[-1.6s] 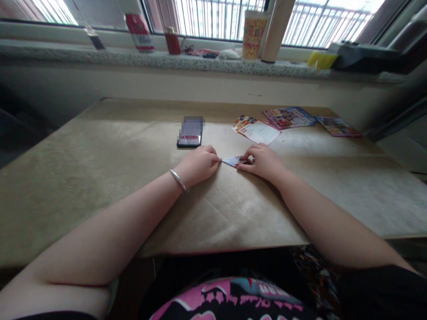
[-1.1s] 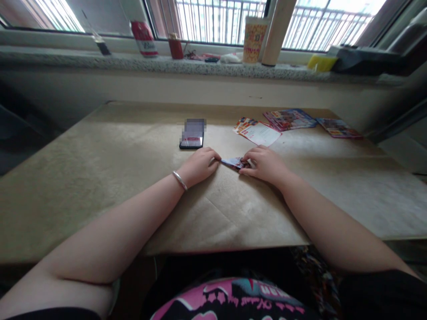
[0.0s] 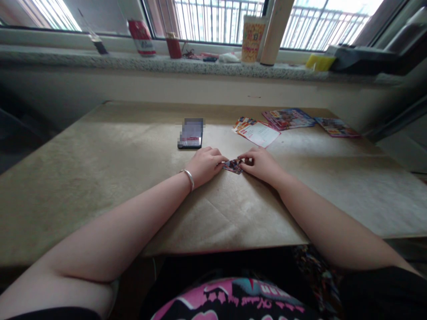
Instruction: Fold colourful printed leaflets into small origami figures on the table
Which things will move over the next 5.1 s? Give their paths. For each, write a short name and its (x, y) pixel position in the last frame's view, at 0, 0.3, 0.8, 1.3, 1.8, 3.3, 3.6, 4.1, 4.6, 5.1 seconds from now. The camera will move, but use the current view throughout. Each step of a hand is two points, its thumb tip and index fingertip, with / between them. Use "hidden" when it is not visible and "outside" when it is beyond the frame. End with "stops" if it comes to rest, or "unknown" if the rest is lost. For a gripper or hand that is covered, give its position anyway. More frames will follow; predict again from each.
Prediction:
left hand: (224, 164)/(228, 163) (223, 165)/(227, 164) (225, 166)/(224, 167) (224, 166)/(223, 167) (228, 173)/(230, 166) (224, 163)/(229, 166) (224, 163)/(230, 167) (229, 167)/(229, 165) (227, 165)/(230, 156) (229, 165)/(232, 155)
right hand: (241, 164)/(237, 160) (241, 166)/(239, 163) (241, 167)/(243, 169) (242, 166)/(244, 168) (242, 162)/(242, 164) (237, 168)/(235, 168) (237, 166)/(234, 166) (234, 167)/(231, 165) (233, 166)/(231, 163) (233, 165)/(231, 161)

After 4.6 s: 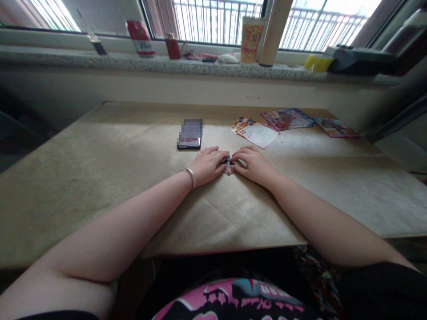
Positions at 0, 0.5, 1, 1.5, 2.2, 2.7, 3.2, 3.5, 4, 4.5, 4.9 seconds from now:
left hand: (226, 166)/(229, 156) (228, 166)/(231, 155) (231, 171)/(231, 155) (226, 164)/(224, 156) (221, 162)/(224, 159) (222, 163)/(226, 162) (223, 163)/(227, 165) stops

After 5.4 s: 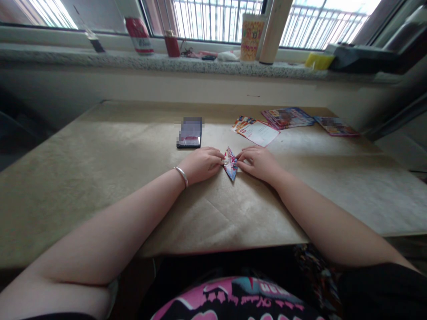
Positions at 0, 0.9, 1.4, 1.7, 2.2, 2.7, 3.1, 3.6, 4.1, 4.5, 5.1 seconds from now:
left hand: (220, 165)/(224, 167) (225, 164)/(225, 157) (224, 167)/(224, 159) (225, 166)/(224, 160) (218, 158)/(224, 156) (219, 160)/(226, 164) (222, 169)/(229, 172) (223, 168)/(228, 165) (224, 162)/(223, 162) (225, 162)/(223, 154) (225, 162)/(223, 154)
right hand: (235, 164)/(237, 165) (236, 167)/(229, 158) (236, 167)/(231, 158) (236, 166)/(232, 162) (239, 160)/(236, 160) (239, 166)/(235, 167) (236, 168)/(229, 170) (237, 164)/(230, 165) (234, 165)/(229, 164) (233, 164)/(232, 165) (232, 163)/(231, 156)

